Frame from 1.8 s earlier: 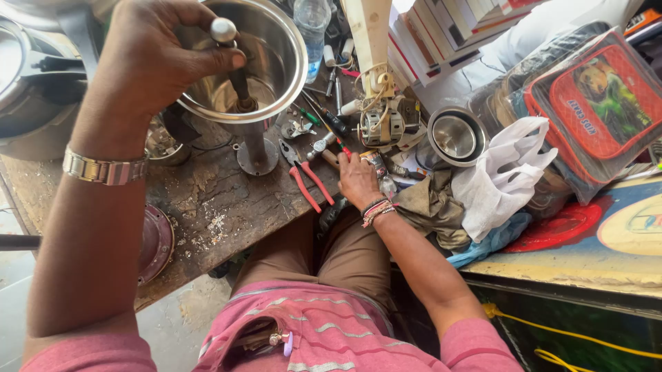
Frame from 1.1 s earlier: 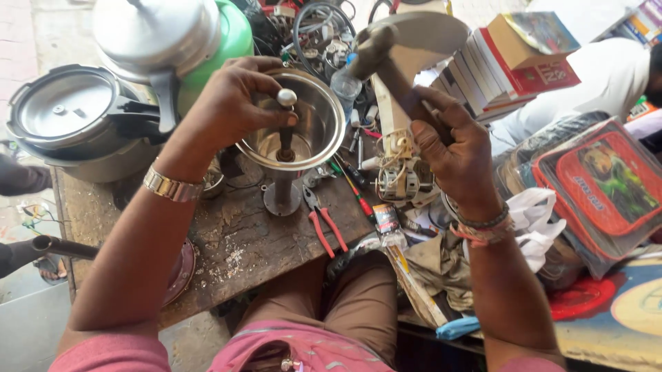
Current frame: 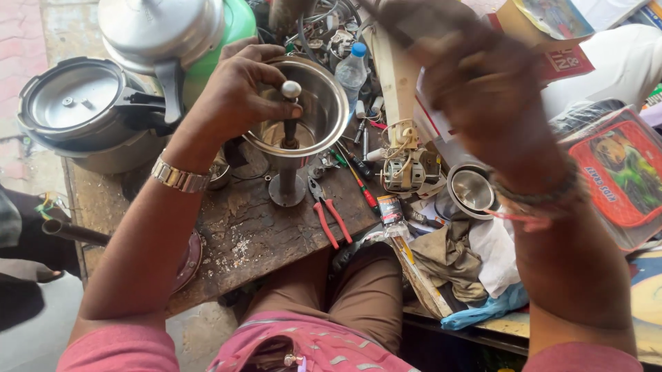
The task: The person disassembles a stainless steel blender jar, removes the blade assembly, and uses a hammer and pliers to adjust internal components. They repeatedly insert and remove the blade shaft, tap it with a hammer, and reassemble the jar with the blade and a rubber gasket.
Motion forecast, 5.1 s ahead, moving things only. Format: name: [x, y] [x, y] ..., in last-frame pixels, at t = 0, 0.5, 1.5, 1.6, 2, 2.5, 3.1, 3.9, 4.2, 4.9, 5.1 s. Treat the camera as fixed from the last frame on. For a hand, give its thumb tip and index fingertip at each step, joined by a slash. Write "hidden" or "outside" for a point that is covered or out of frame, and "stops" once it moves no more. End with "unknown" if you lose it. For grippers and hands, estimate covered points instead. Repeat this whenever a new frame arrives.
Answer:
stainless steel blender jar: [296, 109] [299, 110] [293, 111] [294, 112] [296, 112] [296, 111] [299, 123] [257, 87] [232, 113] [187, 151] [232, 203]
wooden-handled ball-peen hammer: [378, 19] hidden hidden hidden hidden hidden [420, 130] [425, 169] [419, 171] [366, 198] [351, 211]
left hand: [296, 120]/[296, 87] [296, 123]/[297, 94] [293, 126]/[292, 99] [294, 126]/[292, 100] [295, 126]/[295, 100] [296, 127]/[293, 102] [294, 129]/[288, 110] [234, 72]/[240, 66] [258, 109]/[263, 103] [246, 197]/[243, 190] [252, 224]/[252, 214]
right hand: [420, 67]/[403, 30] [435, 61]/[417, 36] [479, 12]/[466, 55] [448, 23]/[441, 53] [444, 44]/[425, 48] [411, 54]/[395, 12] [442, 155]/[431, 135] [443, 188]/[434, 172] [429, 193]/[426, 176] [374, 219]/[378, 196] [359, 230]/[358, 211]

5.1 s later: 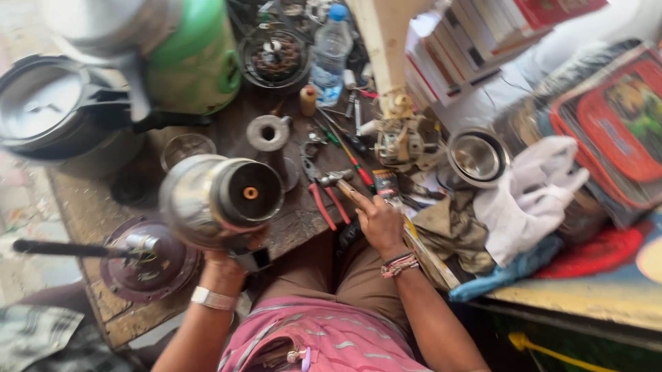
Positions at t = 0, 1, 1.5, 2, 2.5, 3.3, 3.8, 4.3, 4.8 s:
stainless steel blender jar: [220, 200] [356, 176] [356, 181] [285, 132] [267, 158] stops
wooden-handled ball-peen hammer: [349, 192] hidden hidden hidden [337, 175] [352, 153] [310, 49] [284, 74] [300, 65]
steel punch with a rounded head: hidden [232, 213] [226, 233] [243, 219] [185, 188] [258, 104] [256, 111] stops
left hand: [244, 219]/[244, 207] [247, 208]/[244, 210] [249, 231]/[248, 221] [250, 216]/[249, 209] [169, 173]/[168, 164] [274, 106]/[272, 81] [269, 116]/[268, 89] stops
right hand: [358, 212]/[354, 192] [387, 179]/[378, 160] [372, 172]/[369, 155] [294, 147]/[331, 80] [333, 144]/[343, 130] [351, 162]/[359, 140] [354, 91]/[352, 45] [312, 95]/[300, 50] [335, 97]/[331, 57]

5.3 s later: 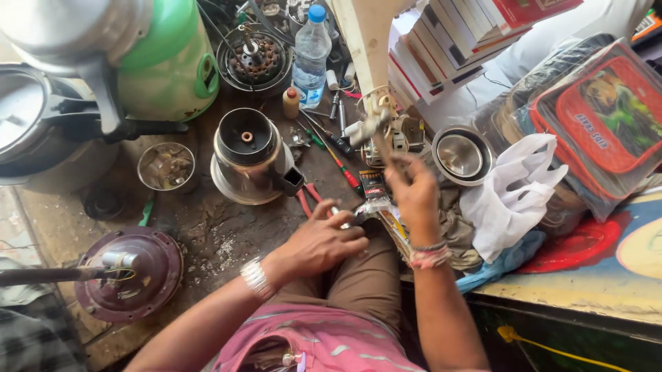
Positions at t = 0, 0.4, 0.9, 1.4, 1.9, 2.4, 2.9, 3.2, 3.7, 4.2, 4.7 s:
stainless steel blender jar: [249, 157] [249, 157] [249, 157] [226, 129] [264, 245] [289, 207] [288, 215] [289, 215] [289, 210] [290, 201] [286, 204]
wooden-handled ball-peen hammer: [384, 150] [342, 177] [331, 180] stops
steel punch with a rounded head: [340, 218] [327, 182] hidden hidden hidden hidden hidden hidden hidden hidden hidden
left hand: [349, 249]/[363, 241] [331, 220]/[334, 200] [275, 170]/[226, 137] [235, 154]/[148, 111] [242, 217]/[267, 210] [237, 219]/[265, 218] [260, 233]/[260, 229] [268, 236]/[262, 229] [267, 234]/[264, 228] [266, 231]/[263, 228] [259, 230]/[248, 216]
right hand: [387, 167]/[391, 154] [349, 198]/[345, 186] [310, 240]/[306, 222] [314, 247]/[312, 224] [306, 288]/[289, 250] [323, 237]/[330, 205] [308, 297]/[303, 286] [309, 284]/[303, 274] [304, 305]/[295, 296] [303, 316]/[294, 305] [323, 303]/[318, 291]

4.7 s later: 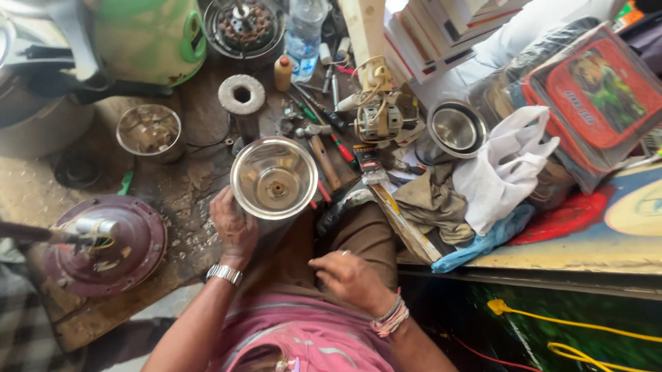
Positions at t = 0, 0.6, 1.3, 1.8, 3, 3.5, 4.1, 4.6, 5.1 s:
stainless steel blender jar: [274, 179] [272, 177] [272, 208] [272, 224] [259, 233] [272, 217] [282, 217] [264, 202] [285, 188]
T-handle metal reamer: [328, 80] [328, 80] [328, 80] [328, 80] [336, 90] [346, 144] [356, 141] [404, 146] [367, 205]
left hand: [248, 201]/[237, 186] [278, 216]/[251, 181] [245, 200]/[266, 189] [258, 191]/[285, 184] [247, 202]/[277, 196] [253, 192]/[286, 184] [248, 203]/[276, 194] [243, 180]/[272, 170] [237, 166]/[272, 165]
right hand: [318, 274]/[312, 262] [344, 214]/[340, 194] [310, 241]/[304, 231] [333, 132]/[330, 122] [337, 104]/[341, 99] [356, 153]/[350, 156] [364, 154]/[369, 148] [415, 174]/[426, 156] [391, 218]/[401, 212]

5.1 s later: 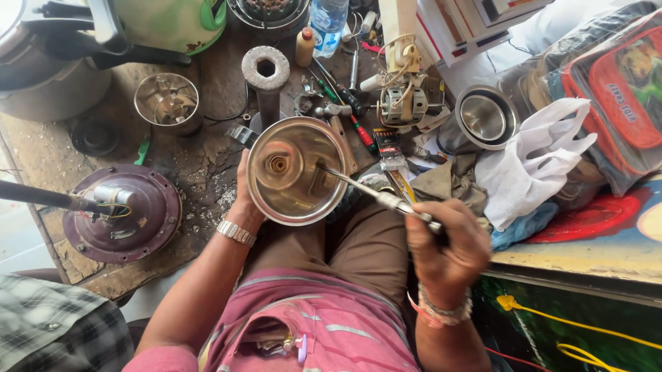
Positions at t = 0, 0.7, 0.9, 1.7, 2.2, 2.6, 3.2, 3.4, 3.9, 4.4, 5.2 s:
stainless steel blender jar: [297, 172] [303, 185] [300, 193] [303, 189] [322, 199] [299, 195] [305, 202] [305, 197] [304, 199] [305, 192] [294, 194]
T-handle metal reamer: [388, 199] [335, 201] [347, 197] [367, 195] [387, 199] [374, 212] [368, 221] [370, 221] [363, 219] [358, 227] hidden
left hand: [248, 146]/[284, 147] [259, 149]/[284, 157] [265, 149]/[283, 155] [241, 171]/[261, 147] [237, 179]/[254, 178] [258, 169]/[277, 162] [278, 158]/[290, 148] [254, 159]/[280, 139] [275, 163]/[289, 151] [265, 151]/[276, 142] [272, 135]/[284, 145]
right hand: [411, 214]/[422, 207] [357, 224]/[350, 209] [364, 224]/[346, 205] [354, 200]/[347, 192] [364, 204]/[354, 196] [357, 218]/[353, 193] [330, 233]/[329, 216] [344, 233]/[341, 217] [338, 233]/[333, 218] [329, 218]/[327, 205] [335, 221]/[334, 206]

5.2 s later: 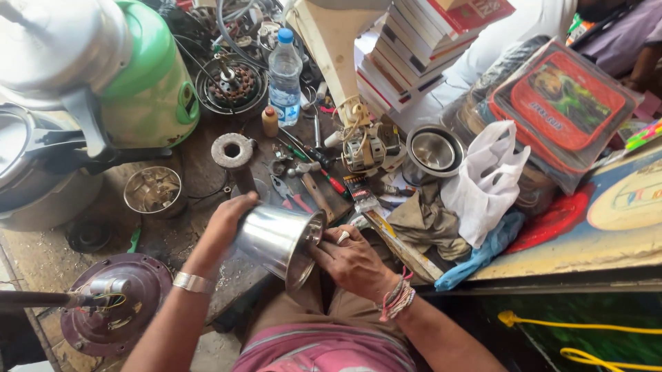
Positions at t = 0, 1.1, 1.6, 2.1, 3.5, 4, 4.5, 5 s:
stainless steel blender jar: [279, 244] [278, 251] [274, 248] [274, 248] [282, 239] [281, 223] [284, 221] [276, 239]
T-handle metal reamer: hidden hidden hidden hidden [325, 256] [299, 230] [297, 223] hidden
left hand: [252, 194]/[265, 201] [254, 202]/[262, 207] [246, 196]/[257, 203] [240, 198]/[254, 199] [249, 193]/[261, 192] [235, 189]/[251, 188] [237, 187]/[253, 185] [247, 192]/[256, 195]
right hand: [315, 262]/[315, 249] [307, 272]/[308, 258] [306, 268]/[307, 254] [305, 271]/[307, 257] [298, 258]/[304, 252] [303, 224]/[295, 232] [301, 230]/[284, 219] [302, 246]/[301, 231]

